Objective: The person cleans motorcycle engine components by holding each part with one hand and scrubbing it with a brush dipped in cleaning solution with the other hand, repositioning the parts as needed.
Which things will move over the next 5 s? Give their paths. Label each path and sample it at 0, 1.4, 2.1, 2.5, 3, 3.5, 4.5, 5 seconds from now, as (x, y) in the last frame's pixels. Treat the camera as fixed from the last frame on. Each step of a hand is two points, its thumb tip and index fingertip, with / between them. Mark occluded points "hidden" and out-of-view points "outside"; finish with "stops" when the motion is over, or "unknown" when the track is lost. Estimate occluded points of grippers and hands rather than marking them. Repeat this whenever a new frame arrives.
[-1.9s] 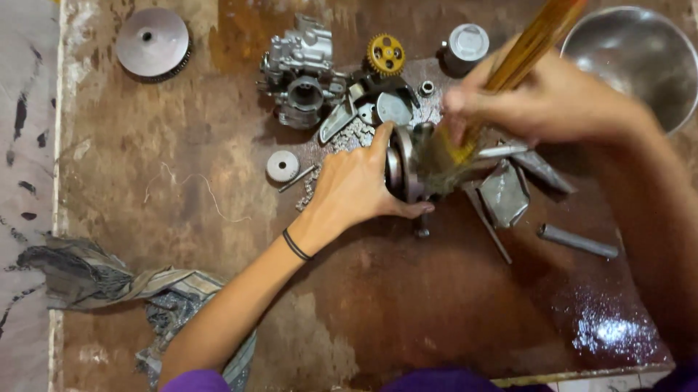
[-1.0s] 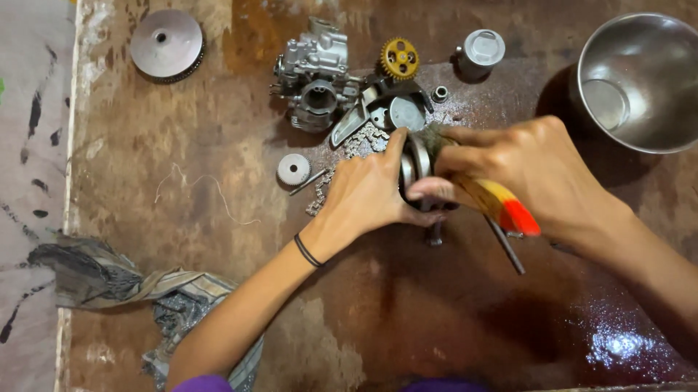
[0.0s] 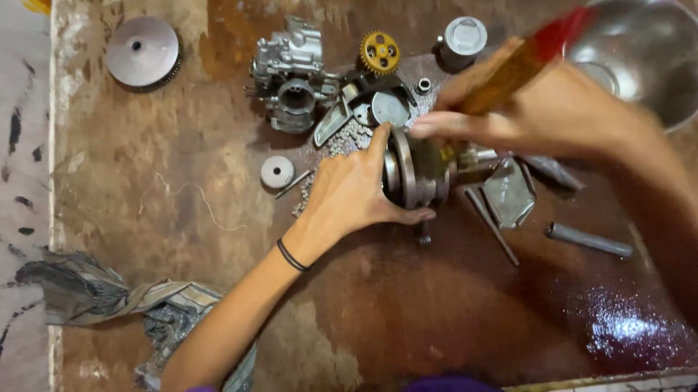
yellow paintbrush with red tip: (496, 89) (418, 109) (546, 236) (498, 263) (484, 256) (470, 279) (529, 293) (545, 301)
steel crankshaft: (418, 172) (415, 172) (426, 142) (426, 142) (428, 146) (429, 147) (425, 152) (427, 180)
left hand: (431, 219)/(383, 121) (425, 206)/(385, 112) (412, 208)/(384, 88) (375, 182)/(393, 88) (410, 209)/(407, 82) (392, 201)/(412, 95) (410, 204)/(403, 110) (416, 233)/(404, 138)
right hand: (421, 121)/(436, 125) (406, 170)/(453, 133) (466, 255)/(482, 220) (438, 265)/(468, 231) (426, 258)/(456, 227) (420, 269)/(451, 241) (463, 282)/(491, 255) (465, 286)/(493, 251)

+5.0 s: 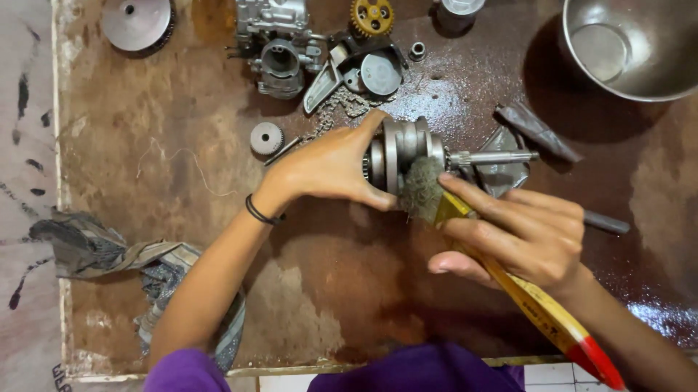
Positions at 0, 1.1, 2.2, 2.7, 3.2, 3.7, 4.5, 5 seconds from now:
yellow paintbrush with red tip: (504, 274) (501, 70) (496, 102) (496, 75) (444, 76) outside outside (432, 79)
steel crankshaft: (406, 156) (407, 156) (400, 155) (400, 147) (407, 144) (409, 142) (411, 143) (410, 156)
left hand: (392, 208)/(386, 114) (401, 207)/(381, 96) (395, 202)/(375, 92) (399, 200)/(378, 89) (400, 196)/(376, 86) (403, 194)/(382, 88) stops
right hand: (427, 258)/(458, 224) (415, 109)/(421, 112) (409, 134)/(418, 131) (407, 85)/(426, 87) (383, 106)/(416, 85) outside outside (373, 128)/(406, 113)

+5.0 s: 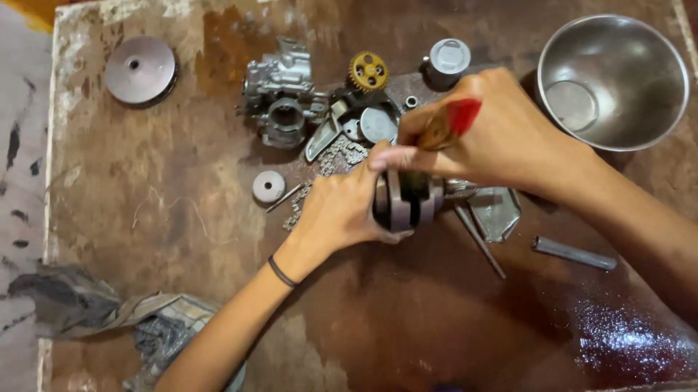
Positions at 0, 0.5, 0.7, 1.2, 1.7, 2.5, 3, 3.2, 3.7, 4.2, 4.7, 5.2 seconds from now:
yellow paintbrush with red tip: (436, 136) (450, 110) (405, 145) (406, 140) (466, 124) (422, 141) (482, 119) (503, 117) (505, 132) (389, 156) (393, 156) (559, 131)
steel crankshaft: (410, 199) (412, 187) (415, 193) (412, 193) (410, 192) (407, 200) (404, 185) (407, 191) (407, 190) (405, 203) (406, 204) (414, 178)
left hand: (401, 240)/(381, 136) (406, 236)/(381, 134) (402, 231)/(379, 132) (401, 235)/(377, 134) (405, 238)/(378, 135) (401, 238)/(385, 142) (404, 229)/(373, 127) (403, 240)/(380, 132) (402, 235)/(376, 131) (401, 239)/(381, 172) (404, 238)/(388, 161) (412, 230)/(389, 132)
right hand: (383, 182)/(410, 165) (393, 165)/(417, 150) (388, 191)/(429, 152) (385, 198)/(438, 158) (392, 154)/(406, 132) (381, 183)/(406, 145) (410, 142)/(424, 145) (446, 127)/(439, 149) (446, 132)/(441, 149) (336, 198)/(362, 167) (354, 218)/(390, 188) (516, 107)/(498, 137)

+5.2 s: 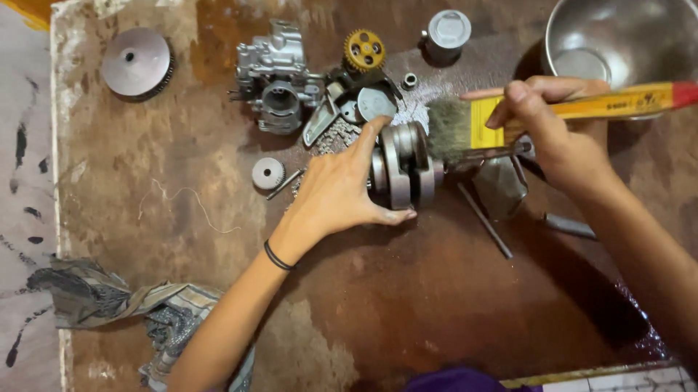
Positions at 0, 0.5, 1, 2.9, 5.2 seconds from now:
yellow paintbrush with red tip: (556, 111) (543, 142) (598, 166) outside outside
steel crankshaft: (409, 166) (405, 168) (397, 167) outside outside
left hand: (409, 218)/(383, 119) (410, 215)/(383, 116) (404, 222)/(361, 108) outside outside
right hand: (510, 88)/(493, 120) (497, 121)/(497, 154) (509, 151)/(505, 173) outside outside

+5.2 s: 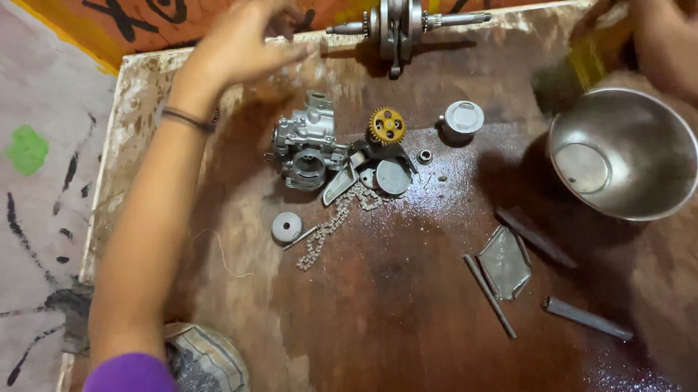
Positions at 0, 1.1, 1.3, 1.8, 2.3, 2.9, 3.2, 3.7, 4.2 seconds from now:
yellow paintbrush with red tip: (605, 49) (607, 260) (653, 194) (671, 160) (666, 141) (614, 217) (560, 250) (500, 238) (500, 234)
silver carburetor: (305, 145) (295, 144) (284, 145) (262, 149) (378, 248) (426, 274) (428, 273) (438, 279) (437, 276)
left hand: (311, 49)/(290, 25) (310, 196)/(279, 128) (303, 185)/(272, 127) (269, 182)/(256, 134) (384, 297)/(355, 234) (420, 314)/(413, 278) (432, 320)/(419, 272) (430, 341)/(425, 263) (427, 340)/(423, 253)
right hand: outside/(596, 22) (575, 257)/(549, 237) (637, 199)/(605, 181) (627, 165)/(634, 139) (622, 152)/(629, 148) (551, 226)/(531, 182) (495, 229)/(492, 200) (454, 259)/(449, 234) (469, 246)/(465, 229)

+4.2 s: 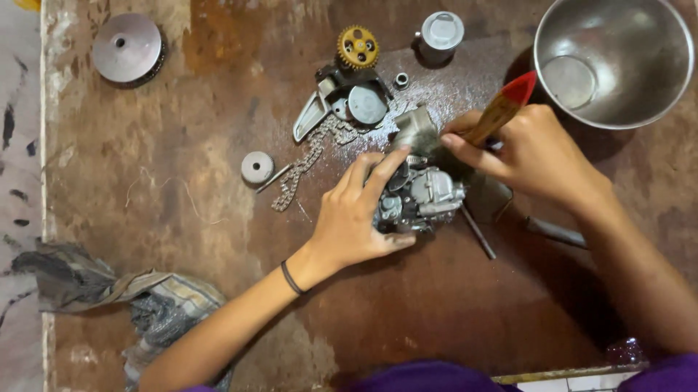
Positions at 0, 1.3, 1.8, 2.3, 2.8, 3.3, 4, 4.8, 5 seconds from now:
yellow paintbrush with red tip: (482, 128) (485, 114) (456, 125) (477, 112) (456, 112) (448, 108) (431, 132) (386, 111) (376, 115)
silver carburetor: (420, 185) (417, 191) (416, 189) (418, 188) (419, 191) (417, 193) (414, 198) (412, 195) (411, 200)
left hand: (410, 241)/(405, 151) (427, 242)/(390, 154) (425, 244)/(385, 155) (427, 244)/(388, 153) (428, 245)/(392, 153) (426, 243)/(388, 151) (416, 227)/(381, 158) (421, 228)/(379, 167) (416, 230)/(384, 172)
right hand: (451, 144)/(447, 128) (437, 125)/(434, 109) (434, 138)/(437, 131) (436, 132)/(439, 122) (424, 104)/(428, 96) (420, 100)/(424, 92) (394, 171)/(395, 154) (367, 129)/(396, 118) (371, 163)/(394, 150)

